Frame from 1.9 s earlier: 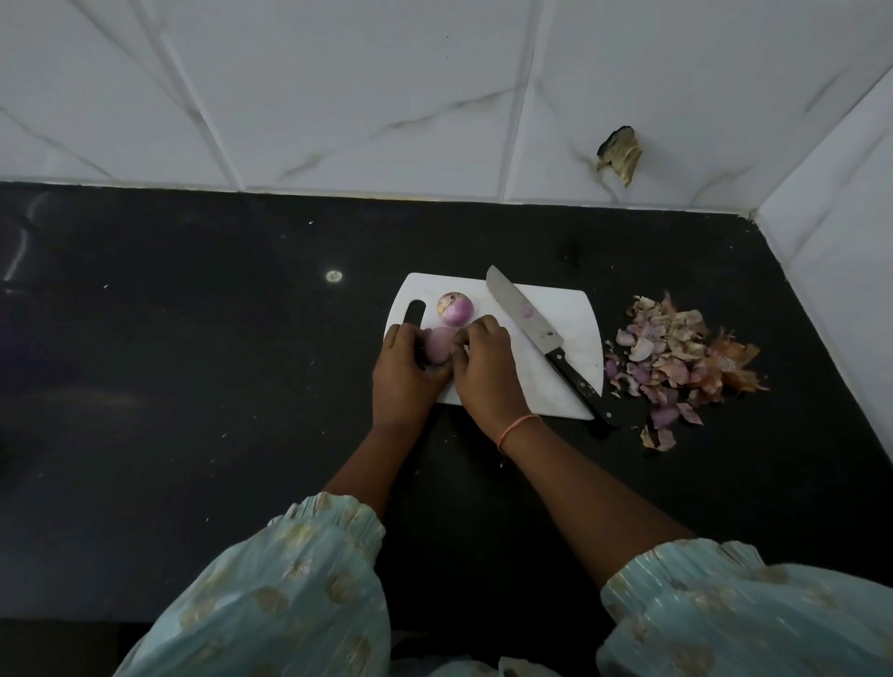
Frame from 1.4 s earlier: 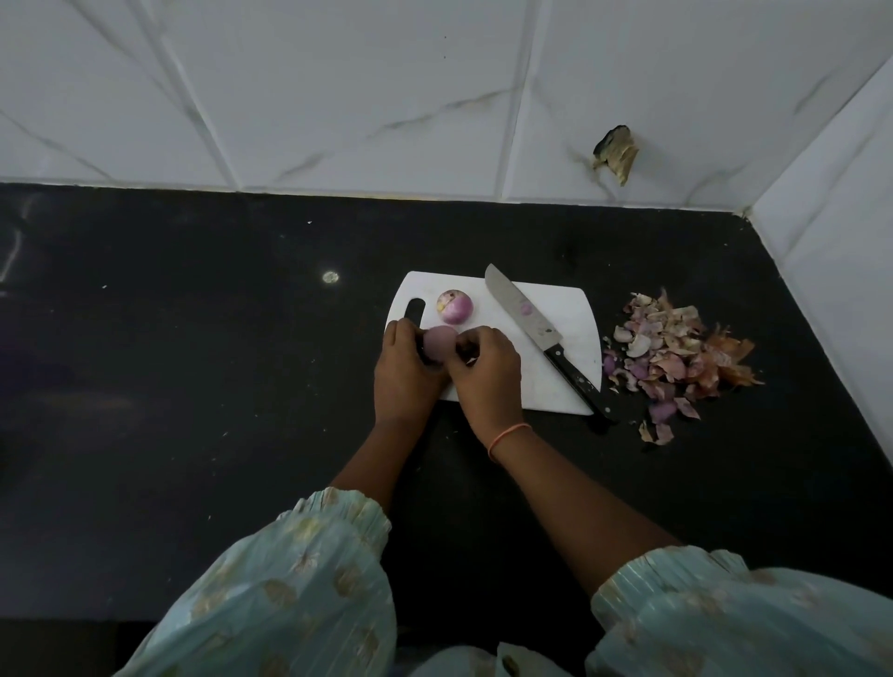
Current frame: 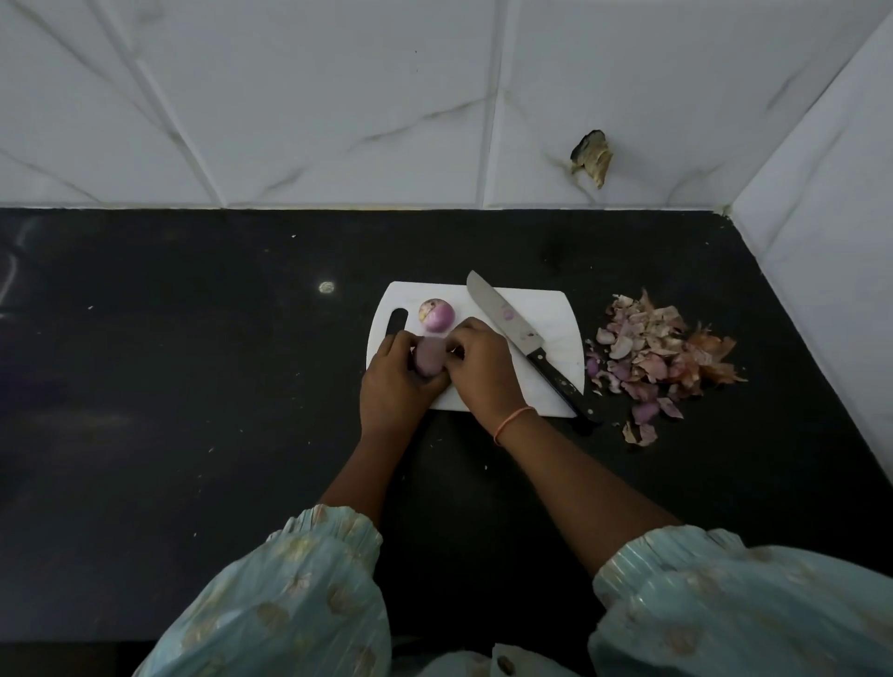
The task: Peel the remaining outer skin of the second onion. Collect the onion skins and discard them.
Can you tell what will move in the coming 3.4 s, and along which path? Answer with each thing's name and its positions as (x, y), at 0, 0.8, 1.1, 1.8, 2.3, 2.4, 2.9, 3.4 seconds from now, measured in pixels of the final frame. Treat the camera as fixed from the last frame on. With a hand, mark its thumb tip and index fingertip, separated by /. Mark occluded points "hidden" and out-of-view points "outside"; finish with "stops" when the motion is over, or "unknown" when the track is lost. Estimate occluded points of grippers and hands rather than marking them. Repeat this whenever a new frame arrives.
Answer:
large bunch of onion skins: (656, 357) (656, 357) (656, 357) (653, 346) (648, 343) (649, 339) (677, 339) (840, 540)
left hand: (448, 368)/(424, 354) (464, 376)/(429, 346) (533, 327)/(517, 306) (597, 380)/(598, 331) (636, 381)/(648, 322) (642, 388)/(662, 339) (682, 339)/(680, 327) (868, 566)/(887, 552)
right hand: (442, 350)/(440, 348) (627, 310)/(629, 326) (700, 361)/(704, 340) (657, 387)/(678, 342) (660, 374)/(651, 354) (669, 372)/(662, 355) (708, 355)/(721, 344) outside

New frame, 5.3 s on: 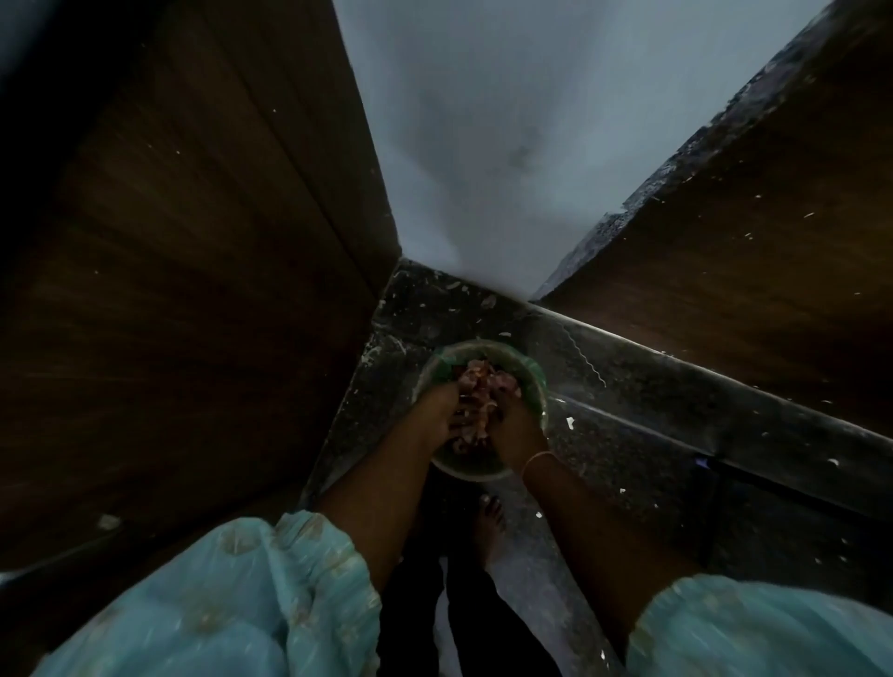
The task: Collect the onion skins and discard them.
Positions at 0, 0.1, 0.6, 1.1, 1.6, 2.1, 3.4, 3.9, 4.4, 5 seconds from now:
large bunch of onion skins: (476, 398) (479, 398) (465, 417) (465, 417) (465, 417) (465, 417) (465, 417) hidden hidden hidden
small bunch of onion skins: hidden hidden hidden hidden outside outside (536, 407) (499, 404) (482, 410) hidden
left hand: (466, 387)/(479, 401) (475, 391)/(466, 397) (512, 301)/(495, 297) outside outside outside (502, 377)/(549, 355) (463, 373)/(506, 381) (452, 374)/(491, 382) (515, 326)/(521, 323)
right hand: (489, 413)/(488, 391) (495, 390)/(491, 379) (506, 314)/(520, 295) outside outside outside (573, 373)/(521, 363) (534, 363)/(504, 371) (485, 380)/(487, 373) (510, 348)/(509, 336)

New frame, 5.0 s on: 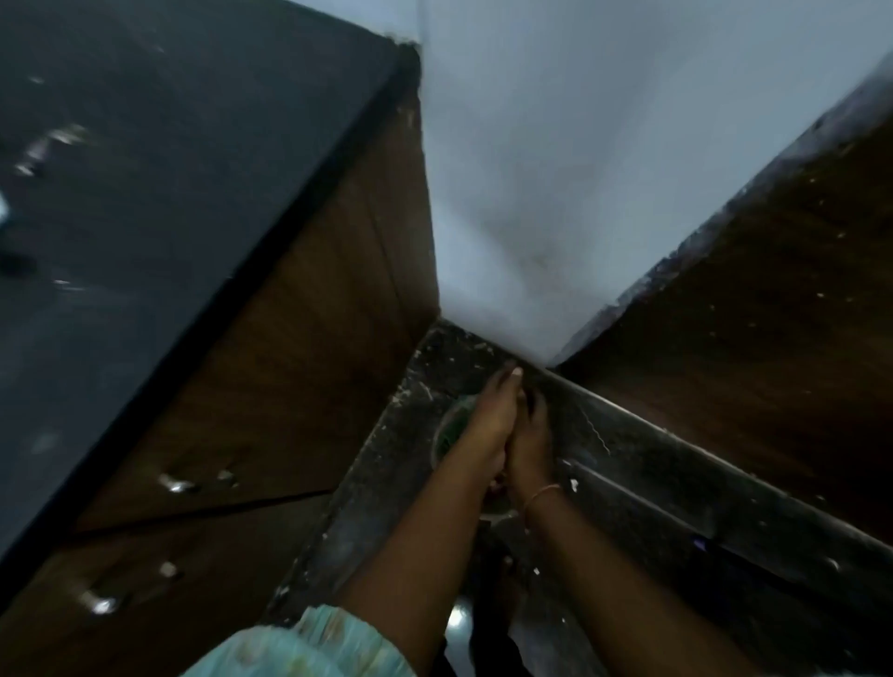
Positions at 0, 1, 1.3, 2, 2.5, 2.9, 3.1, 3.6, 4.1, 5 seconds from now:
small onion skin scraps: hidden (28, 131) (18, 122) outside hidden hidden hidden hidden outside outside
left hand: (519, 376)/(525, 376) outside outside outside outside outside outside outside outside outside
right hand: (515, 393)/(516, 385) outside/(65, 46) outside outside outside outside (9, 145)/outside (39, 117)/(51, 128) outside outside

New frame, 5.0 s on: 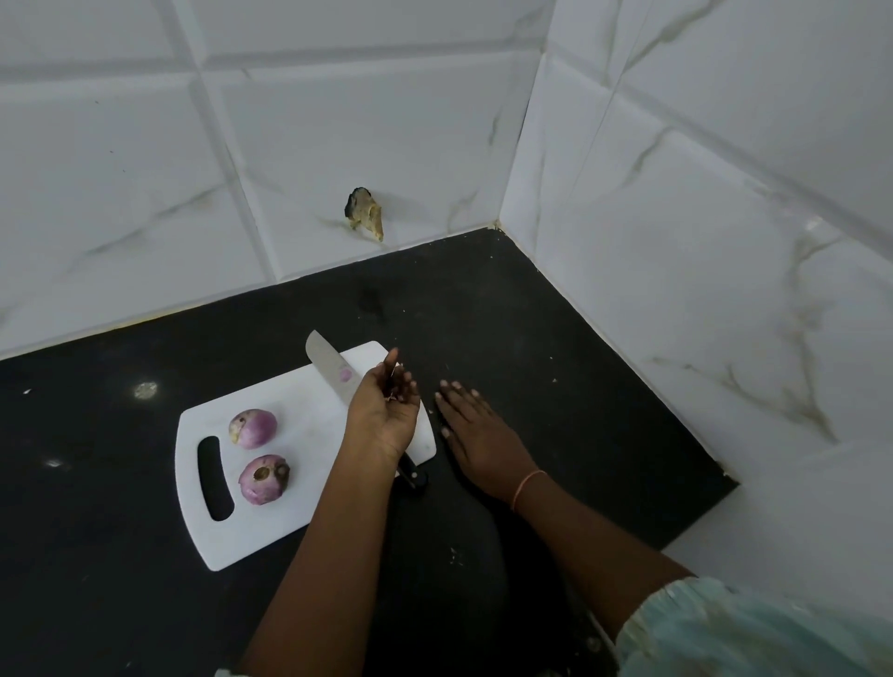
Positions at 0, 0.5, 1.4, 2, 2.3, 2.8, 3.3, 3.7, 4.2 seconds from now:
small onion skin scraps: (395, 385) (404, 396) (444, 399) (389, 403) (387, 415) (399, 459) (409, 493) (516, 591) outside
left hand: (391, 367)/(404, 351) (395, 374)/(416, 361) (441, 375)/(456, 362) (385, 377)/(402, 358) (384, 388)/(404, 369) (391, 428)/(417, 416) (403, 465)/(430, 453) (510, 547)/(542, 546) outside
right hand: (444, 428)/(440, 397) (486, 445)/(478, 435) (477, 370)/(466, 361) (451, 453)/(439, 418) (479, 484)/(468, 448) (479, 469)/(474, 467) (490, 490)/(480, 469) (554, 574)/(576, 574) outside

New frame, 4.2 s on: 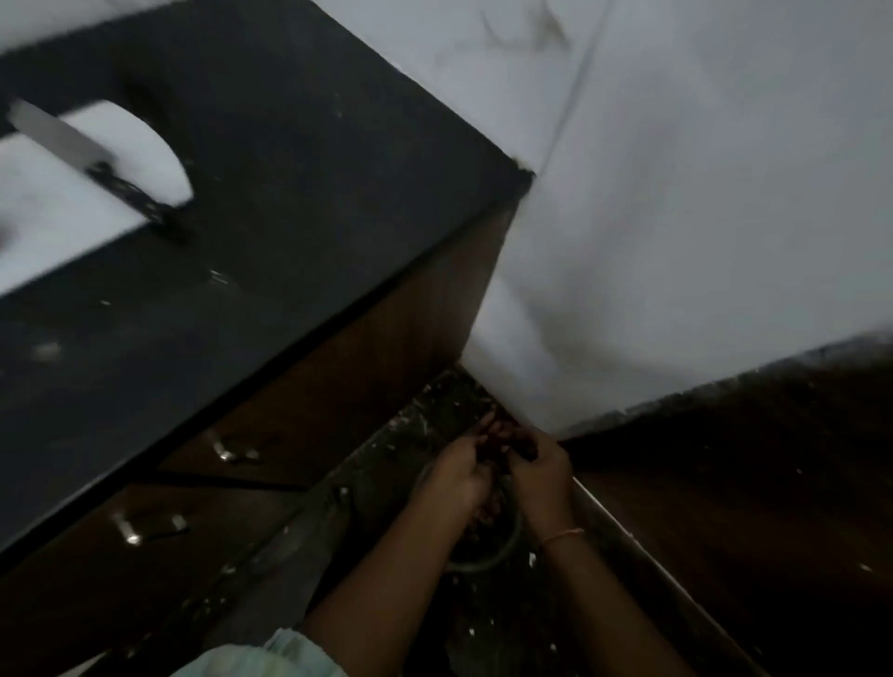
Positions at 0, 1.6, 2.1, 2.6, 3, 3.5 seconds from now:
left hand: (488, 444)/(498, 419) (506, 467)/(517, 476) (525, 308)/(543, 294) outside (15, 253)/outside (4, 242)/outside
right hand: (498, 455)/(497, 438) (505, 481)/(503, 478) (520, 316)/(519, 312) (68, 179)/(68, 153) (92, 205)/(96, 158) (58, 180)/(77, 132)

